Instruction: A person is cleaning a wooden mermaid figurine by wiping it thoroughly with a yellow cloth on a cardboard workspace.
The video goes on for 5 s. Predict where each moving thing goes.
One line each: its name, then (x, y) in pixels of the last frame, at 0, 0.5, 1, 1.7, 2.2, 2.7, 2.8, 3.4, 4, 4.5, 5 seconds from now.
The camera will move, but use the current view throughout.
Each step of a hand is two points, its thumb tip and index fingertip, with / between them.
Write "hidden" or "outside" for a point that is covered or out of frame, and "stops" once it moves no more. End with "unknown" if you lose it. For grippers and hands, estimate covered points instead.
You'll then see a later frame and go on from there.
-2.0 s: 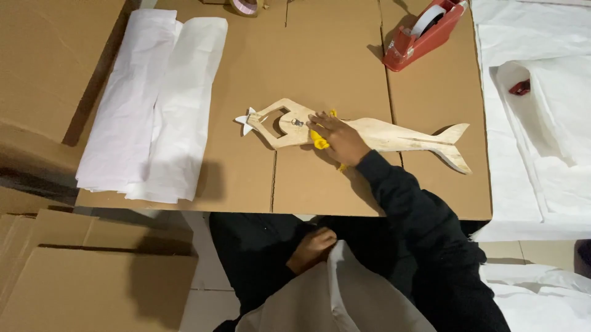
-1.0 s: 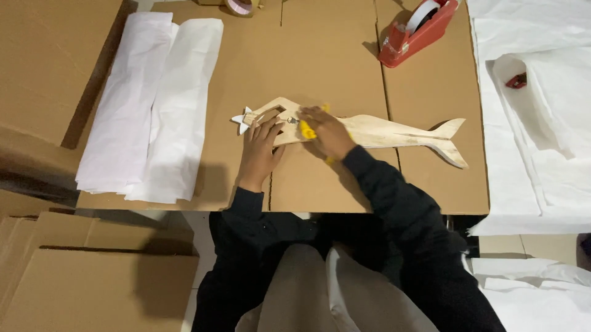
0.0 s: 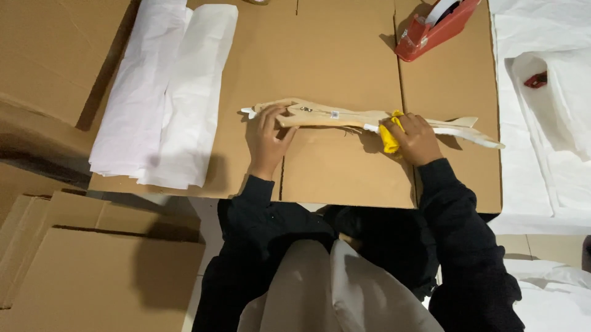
wooden mermaid figurine: (371, 120) (373, 109) (374, 109) (369, 112) (367, 112) (369, 111) (370, 111) (367, 106) (363, 102) (350, 108) (368, 107)
yellow cloth: (391, 135) (402, 109) (402, 106) (275, 108) (276, 88) (291, 69) (283, 78) (283, 67) (280, 63) (346, 43) (280, 112)
left hand: (296, 126)/(285, 111) (294, 127)/(246, 93) (302, 106)/(275, 72) (274, 103)/(275, 72) (283, 113)/(268, 78) (294, 107)/(268, 74) (294, 106)/(270, 74) (290, 99)/(257, 63) (263, 80)/(267, 72) (278, 116)/(279, 88) (284, 129)/(269, 103)
right hand: (387, 134)/(384, 123) (391, 108)/(392, 97) (400, 102)/(399, 93) (280, 115)/(277, 110) (272, 74)/(278, 70) (287, 51)/(297, 45) (278, 62)/(287, 74) (277, 49)/(289, 58) (278, 29)/(289, 67) (364, 42)/(362, 19) (281, 116)/(261, 90)

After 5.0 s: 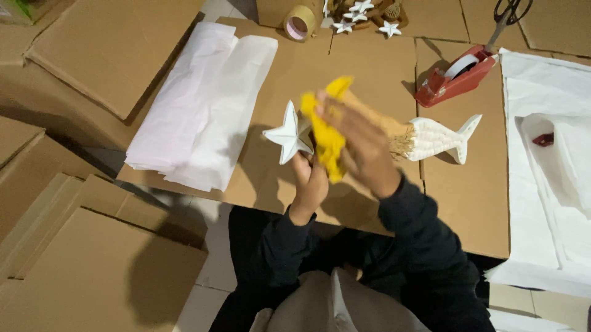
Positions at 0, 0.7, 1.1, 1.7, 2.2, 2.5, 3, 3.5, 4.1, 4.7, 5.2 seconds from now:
wooden mermaid figurine: (397, 139) (415, 146) (423, 147) (424, 152) (392, 150) (413, 157) (403, 154) (427, 148) (422, 152) stops
yellow cloth: (327, 131) (326, 178) (326, 189) (328, 169) (399, 171) (396, 193) (389, 191) (415, 197) (386, 202) (399, 204) (388, 210)
left hand: (318, 148)/(310, 124) (323, 158)/(315, 146) (322, 164)/(315, 160) (322, 157)/(316, 165) (324, 171)/(312, 163) (337, 187)/(318, 170) (325, 201)/(308, 186) (365, 215)/(343, 203) (349, 212)/(337, 200) (340, 209)/(339, 195) (353, 214)/(354, 195)
right hand: (326, 134)/(315, 111) (325, 201)/(316, 191) (330, 212)/(324, 205) (315, 190)/(315, 165) (405, 163)/(414, 156) (402, 193)/(415, 184) (390, 182)/(404, 172) (421, 195)/(434, 193) (393, 199)/(398, 192) (408, 210)/(413, 199) (362, 210)/(363, 203)

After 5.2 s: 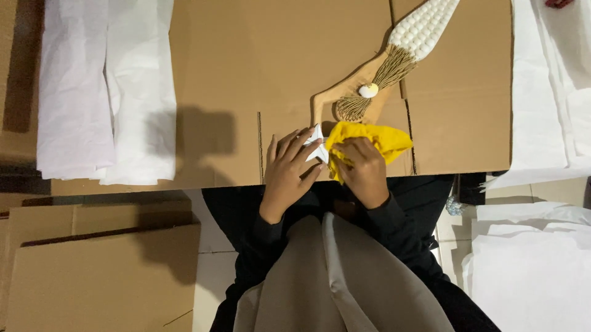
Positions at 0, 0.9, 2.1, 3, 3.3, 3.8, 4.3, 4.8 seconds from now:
yellow cloth: (368, 146) (367, 146) (368, 147) (368, 150) (362, 158) (339, 153) (344, 153) (347, 151)
left hand: (325, 164)/(322, 141) (326, 164)/(322, 140) (327, 163)/(320, 137) (324, 165)/(322, 138) (316, 170)/(320, 137) (315, 181)/(320, 147) (318, 180)/(321, 141) (312, 177)/(322, 134)
right hand: (337, 152)/(336, 145) (336, 152)/(334, 144) (334, 147)/(336, 141) (334, 157)/(333, 151) (330, 172)/(326, 165) (309, 168)/(304, 172) (323, 163)/(326, 165) (322, 158)/(320, 149)

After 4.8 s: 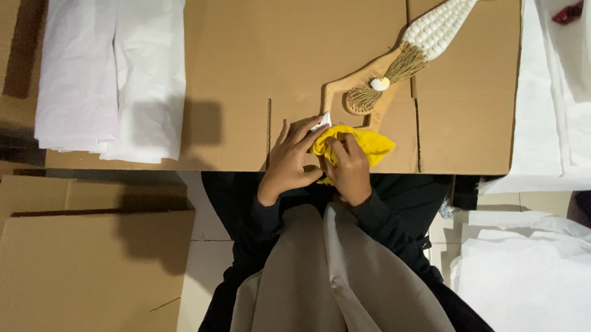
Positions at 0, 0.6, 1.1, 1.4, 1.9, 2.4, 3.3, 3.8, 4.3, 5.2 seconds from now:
wooden mermaid figurine: (409, 57) (411, 58) (407, 64) (407, 66) (410, 67) (412, 70) (411, 72) (417, 73) (414, 72) (411, 74)
yellow cloth: (354, 146) (344, 137) (341, 139) (330, 164) (328, 147) (321, 132) (336, 134) (321, 124) (331, 128) (334, 140)
left hand: (317, 169)/(331, 126) (310, 160)/(319, 116) (309, 162)/(316, 122) (307, 167)/(309, 116) (317, 157)/(297, 109) (313, 152)/(296, 111) (312, 144)/(309, 120) (318, 144)/(310, 121) (321, 145)/(318, 132) (332, 150)/(318, 133)
right hand: (328, 151)/(327, 141) (320, 153)/(309, 142) (305, 152)/(313, 159) (308, 165)/(309, 158) (308, 146)/(306, 130) (316, 108)/(312, 109) (333, 121)/(343, 117) (326, 123)/(326, 117) (329, 140)/(333, 131) (333, 141)/(332, 137)

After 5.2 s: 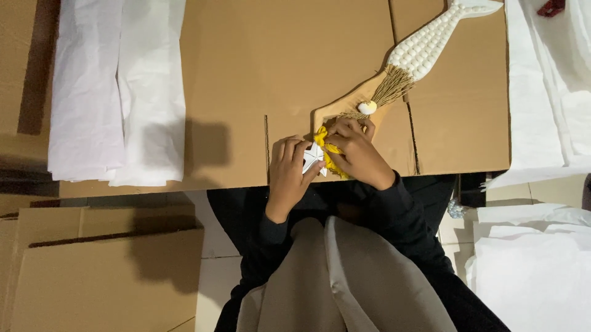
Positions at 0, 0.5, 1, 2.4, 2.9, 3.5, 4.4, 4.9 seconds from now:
yellow cloth: (328, 149) (309, 140) (318, 133) (353, 135) (312, 150) (315, 160) (320, 152) (317, 105)
left hand: (326, 160)/(311, 144) (319, 160)/(298, 136) (319, 155)/(299, 137) (323, 159)/(304, 147) (317, 157)/(304, 148) (312, 165)/(300, 141) (309, 160)/(301, 142) (317, 155)/(303, 145)
right hand: (327, 151)/(325, 147) (314, 152)/(308, 146) (327, 129)/(326, 125) (348, 145)/(347, 148) (312, 154)/(308, 144) (310, 149)/(306, 151) (333, 140)/(325, 135) (321, 113)/(317, 109)

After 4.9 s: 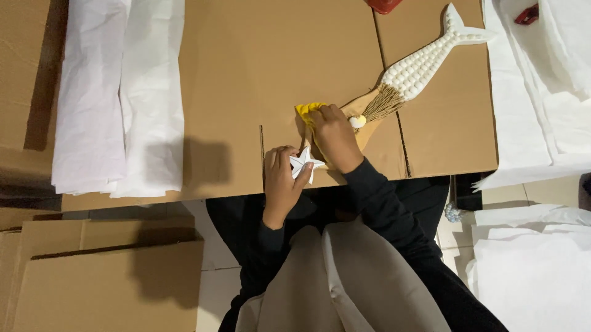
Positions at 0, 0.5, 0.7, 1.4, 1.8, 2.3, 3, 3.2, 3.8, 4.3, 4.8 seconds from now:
wooden mermaid figurine: (385, 97) (386, 93) (384, 95) (384, 96) (374, 86) (369, 84) (369, 83) (367, 84) (351, 77) stops
yellow cloth: (311, 114) (362, 106) (358, 105) (363, 131) (359, 117) (366, 110) (383, 87) (384, 84) (361, 93) (360, 88) (324, 66)
left hand: (311, 162)/(297, 153) (311, 162)/(298, 154) (310, 160)/(298, 153) (309, 160)/(298, 156) (309, 160)/(297, 156) (303, 161)/(294, 159) (301, 160)/(292, 159) (297, 158)/(287, 156) (337, 119)/(322, 83) (332, 88)/(320, 89) (332, 89)/(322, 87)
right hand: (315, 121)/(311, 118) (354, 129)/(350, 114) (362, 119)/(353, 111) (358, 150)/(357, 139) (358, 134)/(358, 118) (369, 116)/(361, 110) (385, 85)/(380, 84) (393, 84)/(382, 78) (364, 93)/(359, 73) (372, 82)/(380, 68) (329, 93)/(330, 89)

